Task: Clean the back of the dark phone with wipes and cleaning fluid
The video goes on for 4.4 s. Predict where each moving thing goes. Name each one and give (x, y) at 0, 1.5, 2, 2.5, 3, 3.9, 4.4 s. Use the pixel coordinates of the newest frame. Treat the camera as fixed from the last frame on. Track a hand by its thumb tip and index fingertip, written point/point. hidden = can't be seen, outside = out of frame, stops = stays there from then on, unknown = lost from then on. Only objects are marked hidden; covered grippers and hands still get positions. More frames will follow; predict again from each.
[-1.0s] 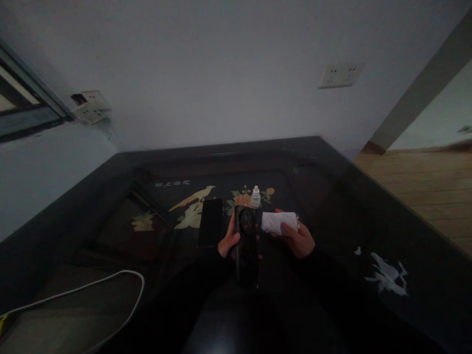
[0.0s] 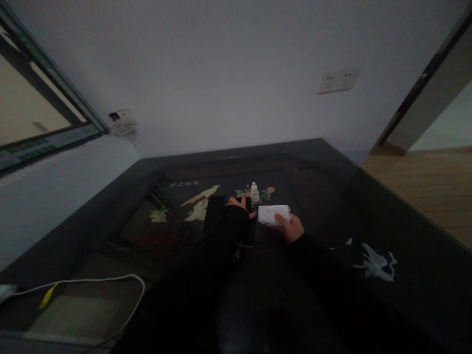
black phone case: (245, 218) (222, 197) stops
dark blue smartphone: (214, 211) (217, 214) (215, 209) (225, 219) (230, 225) (233, 225) (235, 225)
folded white wipe: (274, 214) (273, 215) (271, 215) (274, 216) (268, 209) (223, 237) (224, 232)
left hand: (257, 214)/(243, 195) (225, 218)/(208, 200) (219, 211)/(210, 199) (215, 211)/(234, 212) (219, 218)/(233, 209) unknown
right hand: (275, 214)/(273, 211) (275, 214)/(273, 213) (274, 214)/(273, 214) (273, 214)/(272, 215) (269, 212)/(265, 208) (233, 242)/(222, 227) (232, 247)/(220, 231)

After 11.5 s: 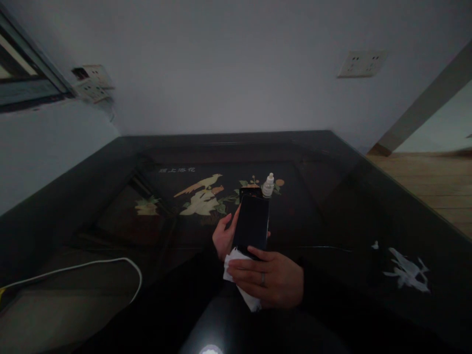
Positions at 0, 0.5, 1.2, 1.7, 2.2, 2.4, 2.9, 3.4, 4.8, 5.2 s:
dark blue smartphone: (250, 233) (246, 228) (246, 229) (246, 229) (246, 239) (248, 243) (260, 254) (258, 245) (259, 240) (257, 245)
folded white wipe: (240, 275) (258, 283) (257, 254) (254, 264) (261, 248) (276, 221) (279, 211) (274, 211) (286, 204) (260, 219)
left hand: (232, 214)/(250, 208) (232, 210)/(251, 207) (232, 212)/(247, 203) (234, 212)/(247, 203) (233, 213)/(247, 203) (238, 215)/(251, 206) (245, 224)/(260, 212) (242, 216)/(261, 212) (242, 217)/(258, 208) (239, 219)/(254, 211)
right hand: (251, 305)/(234, 282) (270, 308)/(254, 290) (269, 281)/(248, 258) (271, 284)/(248, 260) (274, 257)/(258, 240) (282, 247)/(271, 220) (292, 211)/(276, 215) (282, 223)/(268, 204) (292, 219)/(279, 197) (267, 239)/(251, 218)

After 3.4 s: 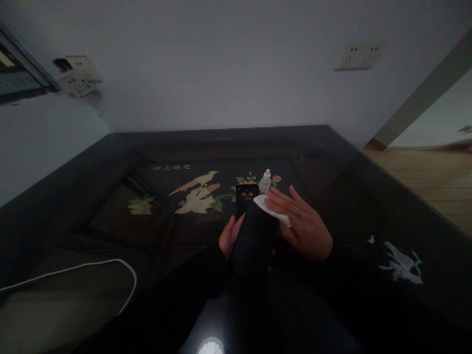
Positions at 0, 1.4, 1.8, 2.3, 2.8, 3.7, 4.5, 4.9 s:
dark blue smartphone: (254, 243) (256, 238) (253, 243) (252, 241) (251, 231) (238, 217) (237, 223) (238, 229)
folded white wipe: (271, 208) (283, 201) (256, 216) (259, 213) (256, 223) (251, 242) (276, 214) (243, 255)
left hand: (238, 214)/(257, 209) (237, 215)/(255, 205) (235, 216)/(251, 208) (231, 212)/(250, 207) (227, 210)/(246, 203) (221, 206)/(243, 199) (230, 212)/(229, 197) unknown
right hand: (279, 220)/(264, 201) (289, 216)/(276, 194) (264, 236)/(247, 215) (264, 238)/(247, 217) (262, 247)/(245, 226) (264, 270)/(244, 248) (281, 223)/(268, 207) (250, 274)/(231, 249)

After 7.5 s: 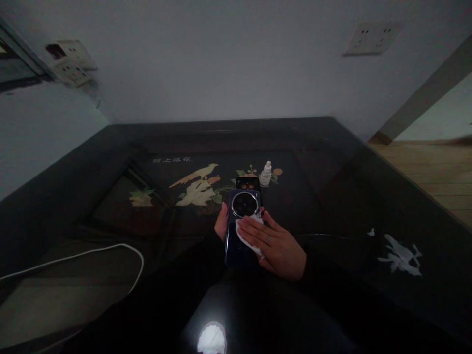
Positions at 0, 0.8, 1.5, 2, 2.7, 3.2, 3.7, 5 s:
dark blue smartphone: (243, 228) (244, 221) (250, 230) (247, 227) (255, 242) hidden hidden hidden
folded white wipe: (249, 234) (251, 242) (237, 262) (263, 219) (264, 212) (265, 210) (268, 209) (252, 230)
left hand: (226, 201)/(259, 207) (223, 203)/(241, 197) (230, 204)/(246, 197) (233, 205)/(247, 196) (246, 219)/(259, 202) unknown
right hand: (254, 250)/(237, 229) (258, 264)/(240, 241) (244, 281)/(224, 265) (267, 238)/(253, 217) (271, 221)/(254, 204) (267, 227)/(251, 210) (274, 218)/(257, 203) (255, 249)/(242, 223)

